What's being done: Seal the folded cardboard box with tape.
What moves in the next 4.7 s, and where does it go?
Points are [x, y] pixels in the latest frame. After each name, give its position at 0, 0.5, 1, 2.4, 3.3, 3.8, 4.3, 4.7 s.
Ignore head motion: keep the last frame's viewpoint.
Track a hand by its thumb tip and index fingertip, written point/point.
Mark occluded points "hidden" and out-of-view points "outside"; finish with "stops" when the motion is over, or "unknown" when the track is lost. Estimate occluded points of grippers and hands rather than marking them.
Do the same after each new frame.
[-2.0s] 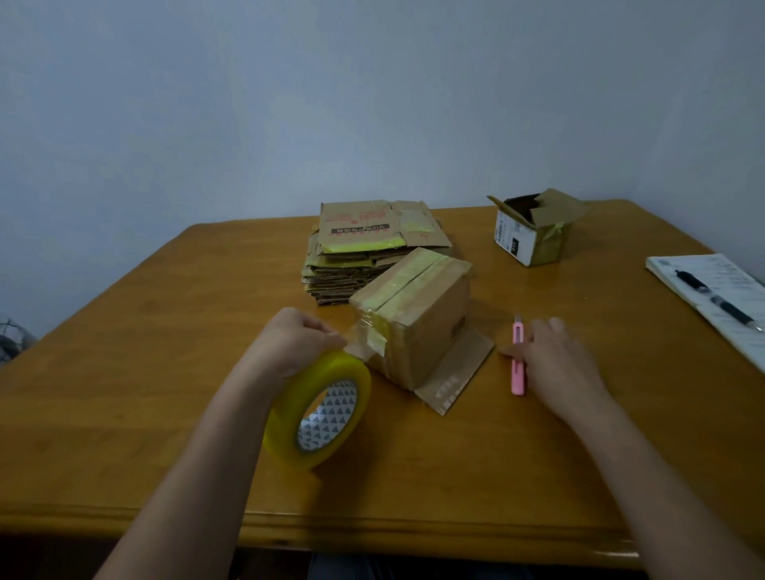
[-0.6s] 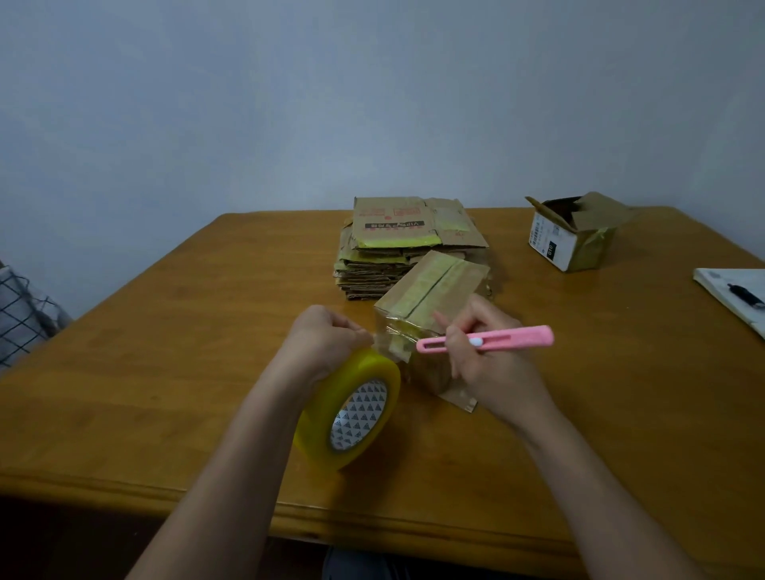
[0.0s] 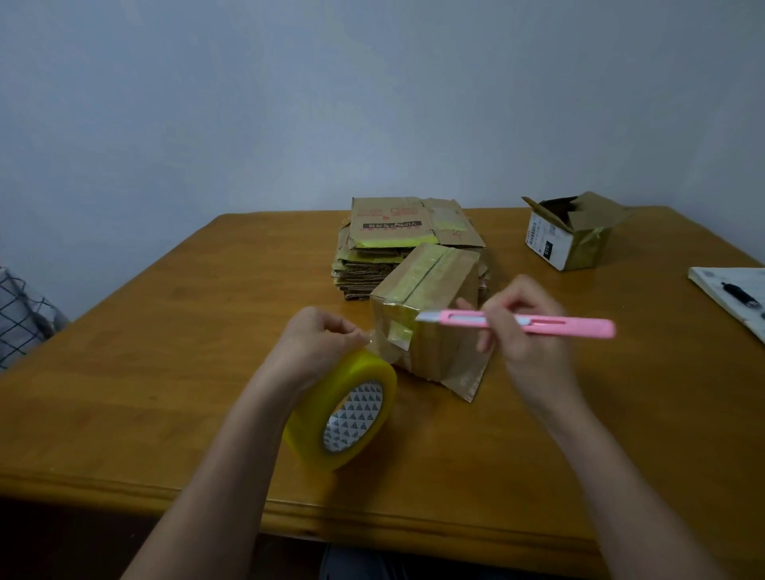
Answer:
yellow tape roll: [343, 409] [345, 409] [356, 412] [255, 355] stops
pink utility knife: [520, 323] [546, 369] [564, 402] stops
brown cardboard box with white label: [428, 313] [428, 313] [428, 313] [425, 308] [436, 304] [429, 309] [435, 326] [443, 329]
left hand: [369, 332]/[368, 345] [388, 338]/[389, 349] [383, 354]/[375, 293] [347, 325]/[386, 269] [377, 341]/[392, 297] [378, 321]/[375, 304] [398, 297]/[370, 306] [395, 312]/[383, 299]
right hand: [475, 302]/[485, 318] [516, 370]/[497, 342] [399, 347]/[404, 367] [434, 303]/[434, 283] [394, 318]/[432, 303] [461, 260]/[470, 248] [449, 281]/[474, 271] [492, 305]/[503, 300]

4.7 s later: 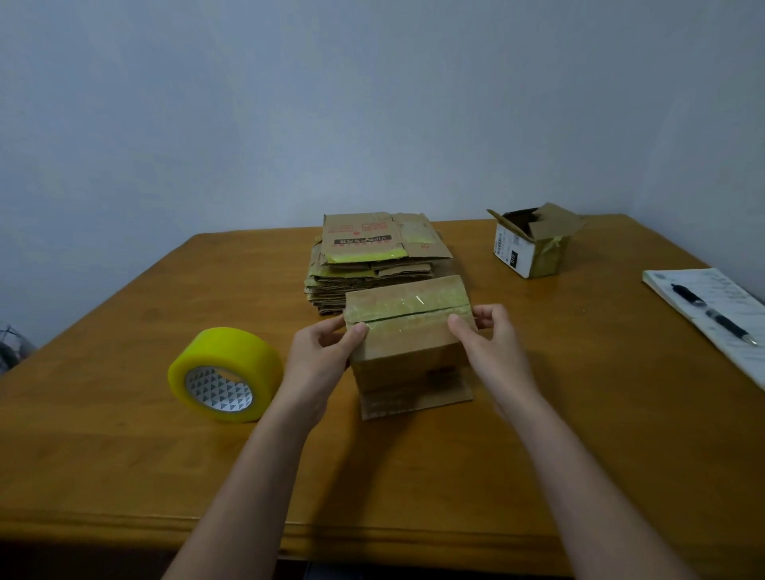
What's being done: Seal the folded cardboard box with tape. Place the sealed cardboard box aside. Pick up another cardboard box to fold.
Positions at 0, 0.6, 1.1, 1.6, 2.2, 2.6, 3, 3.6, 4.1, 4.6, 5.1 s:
brown cardboard box with white label: [410, 340] [420, 351] [518, 277] [639, 282] [620, 259] stops
cardboard box with red print and blue-white label: [381, 237] [381, 237] [381, 237] [381, 237] [381, 237] [388, 236] [409, 240] [429, 277] [413, 352] [405, 368] [409, 378]
left hand: [361, 325]/[352, 313] [365, 327]/[360, 321] [466, 295]/[457, 268] [425, 265]/[426, 245] [368, 277]/[338, 244] [344, 278]/[329, 254] [345, 268]/[347, 258] [328, 235]/[321, 210] [349, 312]/[324, 284] [356, 341]/[357, 320] [354, 336]/[358, 305]
right hand: [454, 315]/[466, 309] [477, 316]/[471, 337] [567, 299]/[588, 270] [595, 320]/[640, 307] [471, 268]/[476, 237] [453, 271]/[448, 232] [471, 263]/[473, 231] [507, 236]/[534, 198] [461, 310]/[498, 243] [455, 314]/[445, 315] [468, 309]/[451, 314]

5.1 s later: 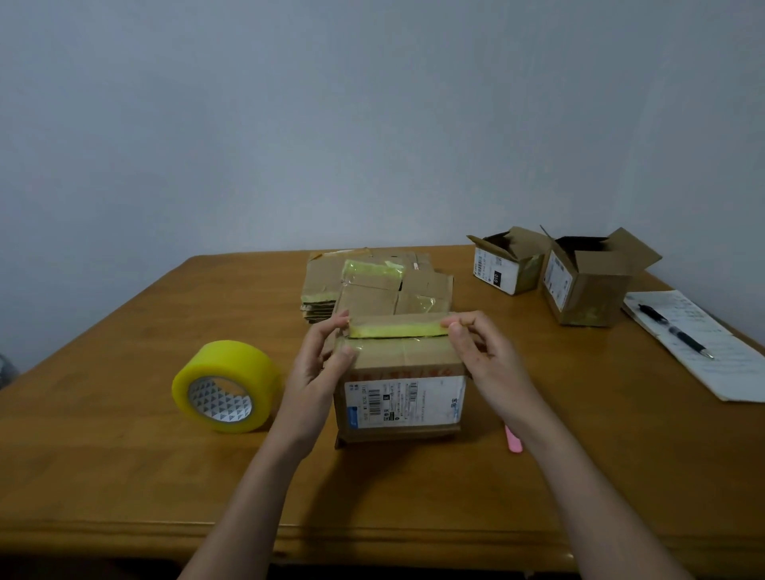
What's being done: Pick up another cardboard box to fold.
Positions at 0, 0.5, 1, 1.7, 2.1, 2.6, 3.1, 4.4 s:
cardboard box with red print and blue-white label: [400, 378] [406, 409] [409, 406] [398, 423] [357, 430] [357, 430] [391, 401] [409, 393]
left hand: [351, 346]/[354, 318] [361, 387]/[355, 369] [379, 391]/[358, 335] [365, 400]/[360, 362] [245, 362]/[244, 340] [230, 379]/[220, 343] [384, 403]/[372, 341] [366, 401]/[357, 332]
right hand: [451, 320]/[437, 327] [445, 357]/[446, 372] [458, 351]/[435, 337] [448, 355]/[434, 342] [362, 338]/[354, 322] [325, 338]/[351, 358] [380, 393]/[378, 344] [467, 424]/[461, 400]

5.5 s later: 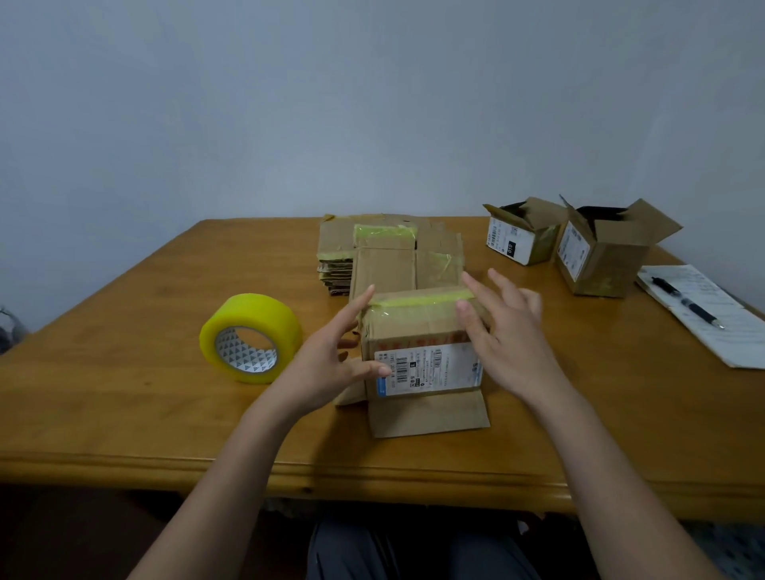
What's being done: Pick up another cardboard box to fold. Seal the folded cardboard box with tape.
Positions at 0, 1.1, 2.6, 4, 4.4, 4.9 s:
yellow tape roll: [251, 338] [248, 336] [209, 257] [416, 272] [434, 271] [430, 274]
left hand: [391, 370]/[374, 281] [227, 332]/[224, 296] [170, 259]/[160, 213] [396, 303]/[375, 227] [412, 294]/[394, 239] [405, 297]/[384, 235]
right hand: [459, 299]/[461, 268] [272, 354]/[295, 295] [315, 277]/[314, 241] [490, 293]/[501, 308] [504, 307]/[516, 315] [488, 320]/[502, 320]

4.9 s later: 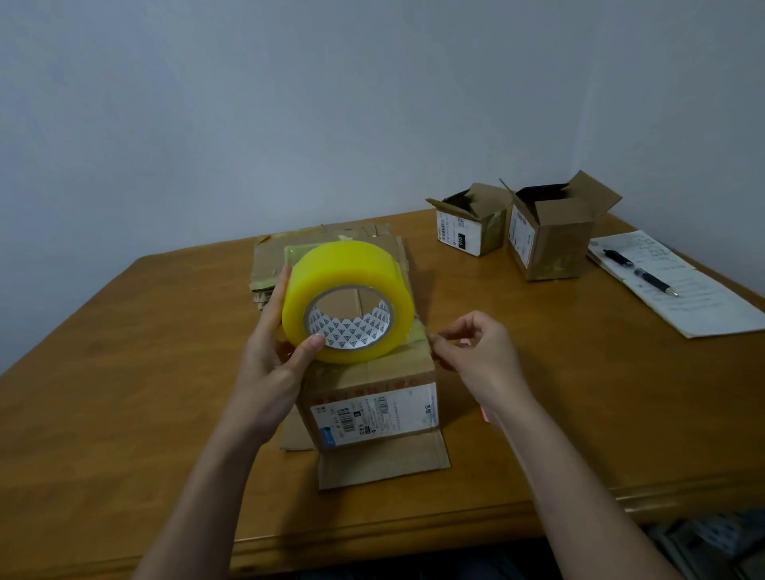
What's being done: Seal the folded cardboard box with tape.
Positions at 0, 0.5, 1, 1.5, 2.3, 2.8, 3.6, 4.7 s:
yellow tape roll: [348, 303] [349, 301] [311, 310] [299, 319] [216, 368] [213, 369] [208, 401] [245, 407]
cardboard box with red print and blue-white label: [368, 392] [368, 392] [364, 397] [362, 400] [354, 396] [349, 398] [352, 385] [357, 372]
left hand: [322, 334]/[291, 266] [327, 342]/[313, 295] [285, 335]/[263, 300] [262, 343]/[232, 296] [178, 379]/[162, 316] [171, 382]/[150, 323] [183, 416]/[151, 364] [235, 397]/[224, 348]
right hand: [427, 336]/[441, 334] [450, 350]/[428, 322] [378, 396]/[393, 324] [364, 407]/[371, 326] [362, 396]/[347, 328] [329, 407]/[326, 326] [330, 395]/[328, 327] [298, 379]/[322, 346]

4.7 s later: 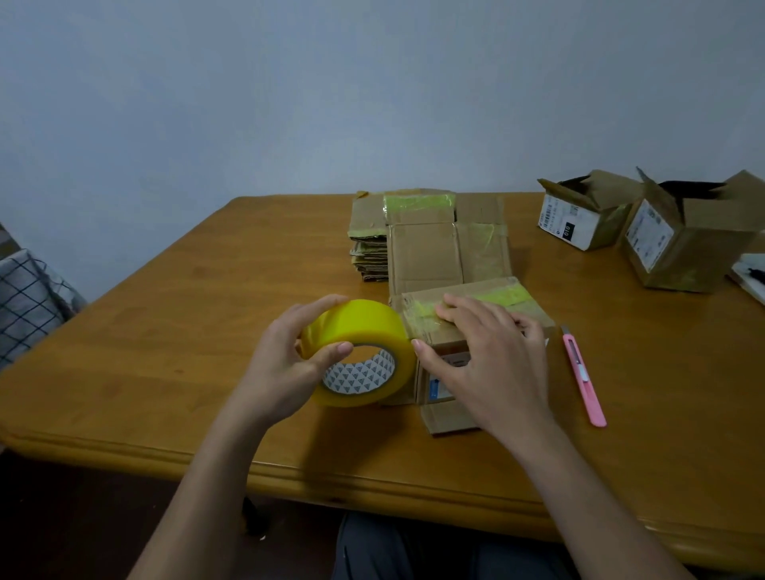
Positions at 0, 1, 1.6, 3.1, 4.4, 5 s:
yellow tape roll: [356, 353] [355, 390] [357, 395] [358, 399] [350, 396] [349, 397]
pink utility knife: [583, 378] [583, 378] [583, 378] [488, 334] [483, 349] [473, 348]
cardboard box with red print and blue-white label: [472, 343] [490, 337] [501, 336] [490, 335] stops
left hand: [348, 341]/[345, 293] [394, 365]/[378, 322] [399, 329]/[394, 330] [397, 324]/[396, 336] [386, 318]/[384, 336] [384, 319]/[385, 335]
right hand: [415, 337]/[433, 310] [461, 330]/[463, 295] [454, 326]/[463, 298] [449, 332]/[443, 314] [443, 349]/[447, 348] [433, 348]/[438, 346]

